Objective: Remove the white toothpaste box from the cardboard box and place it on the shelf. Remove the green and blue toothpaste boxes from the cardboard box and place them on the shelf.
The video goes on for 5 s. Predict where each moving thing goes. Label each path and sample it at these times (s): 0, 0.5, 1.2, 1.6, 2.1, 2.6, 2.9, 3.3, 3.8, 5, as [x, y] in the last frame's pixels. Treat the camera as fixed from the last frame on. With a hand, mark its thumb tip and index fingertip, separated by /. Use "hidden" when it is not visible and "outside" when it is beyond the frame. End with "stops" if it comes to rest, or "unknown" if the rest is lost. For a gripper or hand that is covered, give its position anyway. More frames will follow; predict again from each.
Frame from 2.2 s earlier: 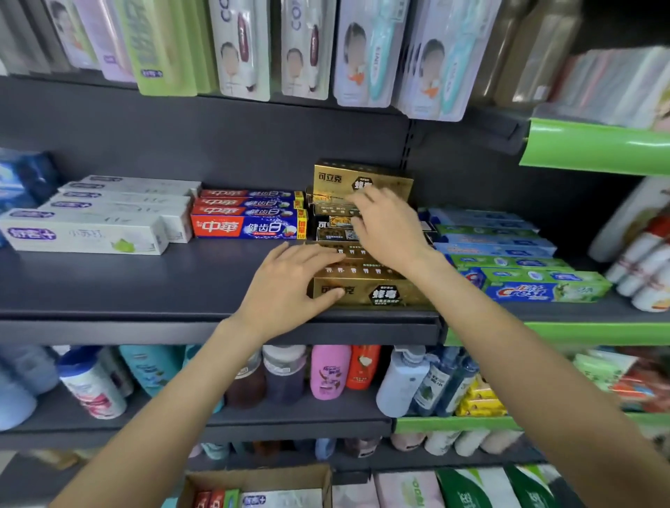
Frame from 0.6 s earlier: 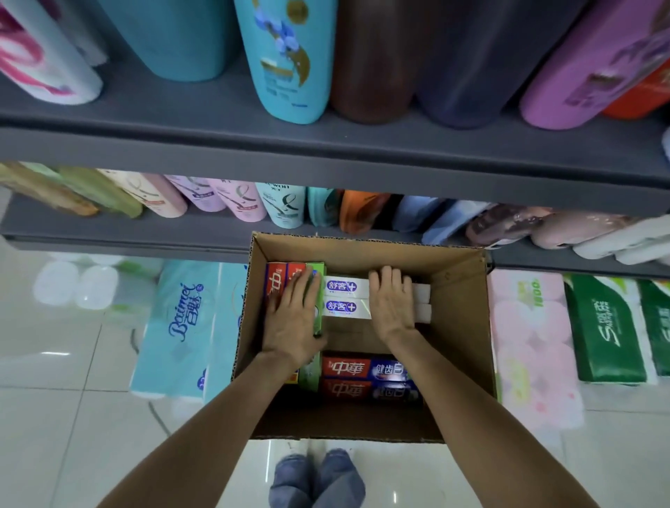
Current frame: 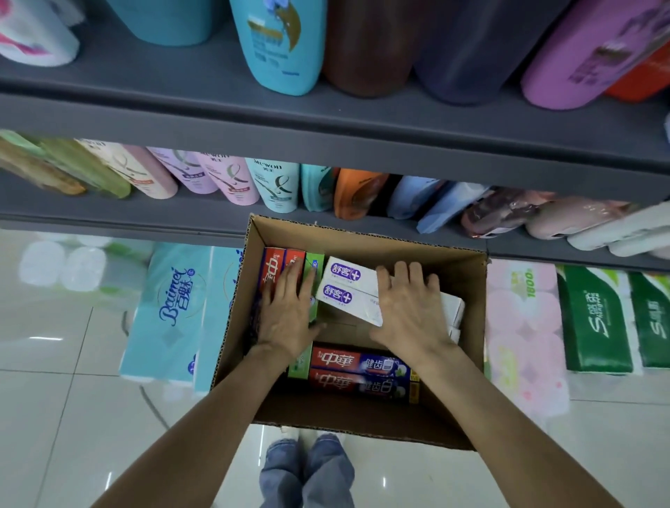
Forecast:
white toothpaste box with purple logo: [385, 314] [494, 428] hidden hidden hidden hidden hidden hidden hidden hidden
white toothpaste box with purple logo: [392, 291] [427, 449] hidden hidden hidden hidden hidden hidden hidden hidden
left hand: [328, 316]/[312, 258] [359, 349]/[323, 228] unknown
right hand: [373, 326]/[385, 269] [446, 386]/[426, 320] unknown

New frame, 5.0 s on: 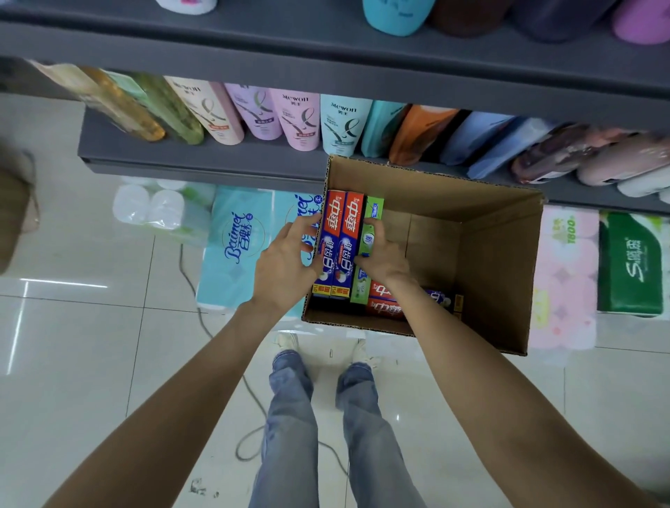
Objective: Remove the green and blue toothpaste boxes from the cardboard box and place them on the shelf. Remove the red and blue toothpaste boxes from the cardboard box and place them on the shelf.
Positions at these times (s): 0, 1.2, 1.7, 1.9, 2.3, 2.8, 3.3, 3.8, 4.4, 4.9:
green and blue Crest toothpaste box: [367, 249] [578, 186] hidden hidden hidden hidden hidden hidden hidden hidden
red and blue toothpaste box: [348, 245] [348, 245] [348, 245] [348, 245] [348, 245] [348, 245] [348, 245] [344, 249] [360, 249] [434, 259]
red and blue toothpaste box: [329, 243] [329, 243] [329, 243] [329, 243] [329, 243] [329, 243] [329, 243] [327, 247] [341, 250] [404, 263]
left hand: [330, 251]/[315, 216] [622, 170]/[591, 80] unknown
right hand: [352, 255]/[366, 222] outside unknown

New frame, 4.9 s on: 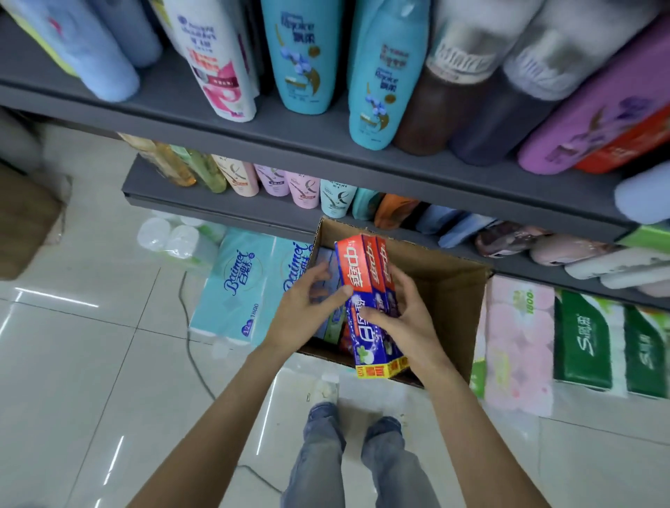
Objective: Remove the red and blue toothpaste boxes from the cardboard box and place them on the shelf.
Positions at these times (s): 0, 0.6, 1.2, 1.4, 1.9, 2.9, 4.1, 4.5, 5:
red and blue toothpaste box: [387, 306] [593, 265] hidden hidden hidden hidden hidden hidden hidden
red and blue toothpaste box: [362, 306] [500, 220] hidden hidden hidden outside hidden hidden hidden
red and blue toothpaste box: [383, 342] [383, 342] [383, 342] [383, 342] [383, 342] [383, 342] [383, 342] [378, 334] [388, 316]
red and blue toothpaste box: [377, 357] [377, 357] [377, 357] [377, 357] [377, 357] [377, 357] [377, 357] [373, 348] [381, 329]
left hand: [355, 289]/[335, 265] [535, 170]/[491, 146] unknown
right hand: [357, 309]/[384, 267] [597, 275]/[657, 188] unknown

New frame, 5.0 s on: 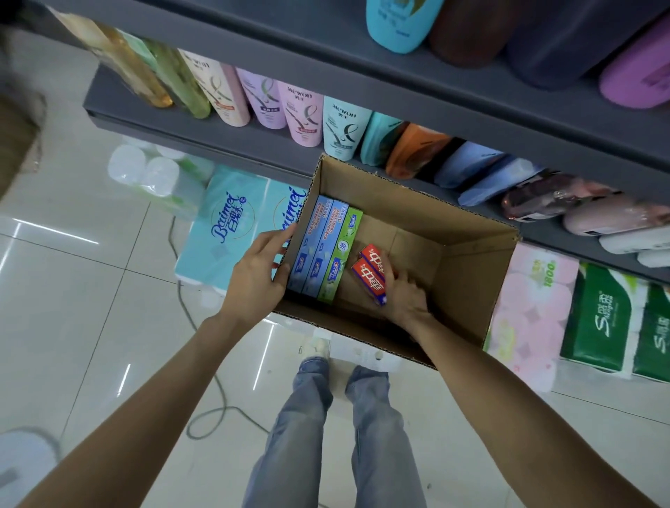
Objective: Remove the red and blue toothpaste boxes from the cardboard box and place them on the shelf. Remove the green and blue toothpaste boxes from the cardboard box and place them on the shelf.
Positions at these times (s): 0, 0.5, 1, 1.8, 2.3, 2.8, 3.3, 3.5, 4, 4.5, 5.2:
red and blue toothpaste box: [393, 279] [470, 303] [487, 77] hidden hidden hidden hidden hidden hidden hidden hidden
red and blue toothpaste box: [383, 293] [452, 297] hidden hidden hidden hidden hidden hidden hidden hidden hidden
green and blue Crest toothpaste box: [340, 256] [340, 256] [340, 256] [340, 256] [340, 256] [340, 256] [340, 256] [340, 256] [337, 258] [351, 267] [371, 270]
light blue Crest toothpaste box: [325, 249] [325, 249] [325, 249] [325, 249] [325, 249] [325, 249] [325, 249] [325, 249] [322, 252] [337, 258] [372, 255]
light blue Crest toothpaste box: [309, 244] [309, 244] [309, 244] [309, 244] [309, 244] [309, 244] [309, 244] [309, 244] [306, 246] [323, 250] [374, 240]
left hand: [285, 260]/[293, 222] [395, 267]/[374, 219] outside unknown
right hand: [370, 305]/[386, 252] [438, 311]/[443, 216] unknown

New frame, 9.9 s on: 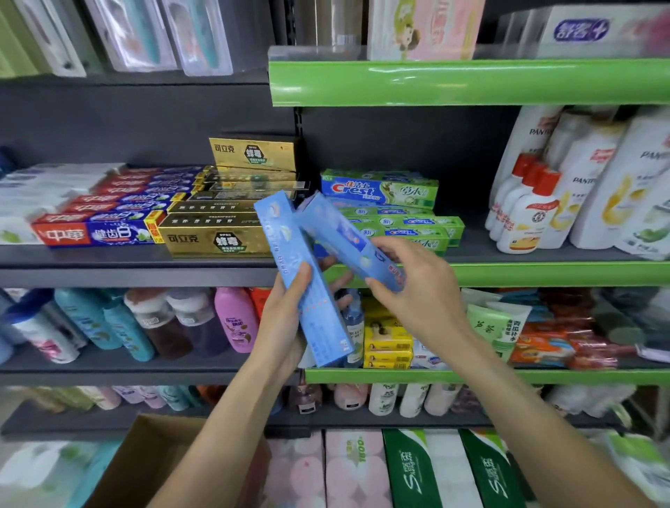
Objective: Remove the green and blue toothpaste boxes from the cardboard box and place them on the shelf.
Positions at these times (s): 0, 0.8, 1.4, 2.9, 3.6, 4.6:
light blue Crest toothpaste box: [351, 241] [352, 304] [398, 200] [387, 190] [387, 190] [377, 184]
light blue Crest toothpaste box: [304, 279] [307, 260] [267, 263] [354, 217] [379, 204] [375, 202]
left hand: [313, 259]/[315, 251] [336, 260]/[336, 249] [294, 258]/[288, 251] [345, 234]/[364, 196] [365, 207]/[368, 188] [356, 211]/[353, 186]
right hand: [369, 277]/[372, 241] [344, 289]/[372, 199] [448, 197]/[479, 187] [406, 233]/[421, 203] [434, 210]/[447, 183] [397, 209]/[402, 158]

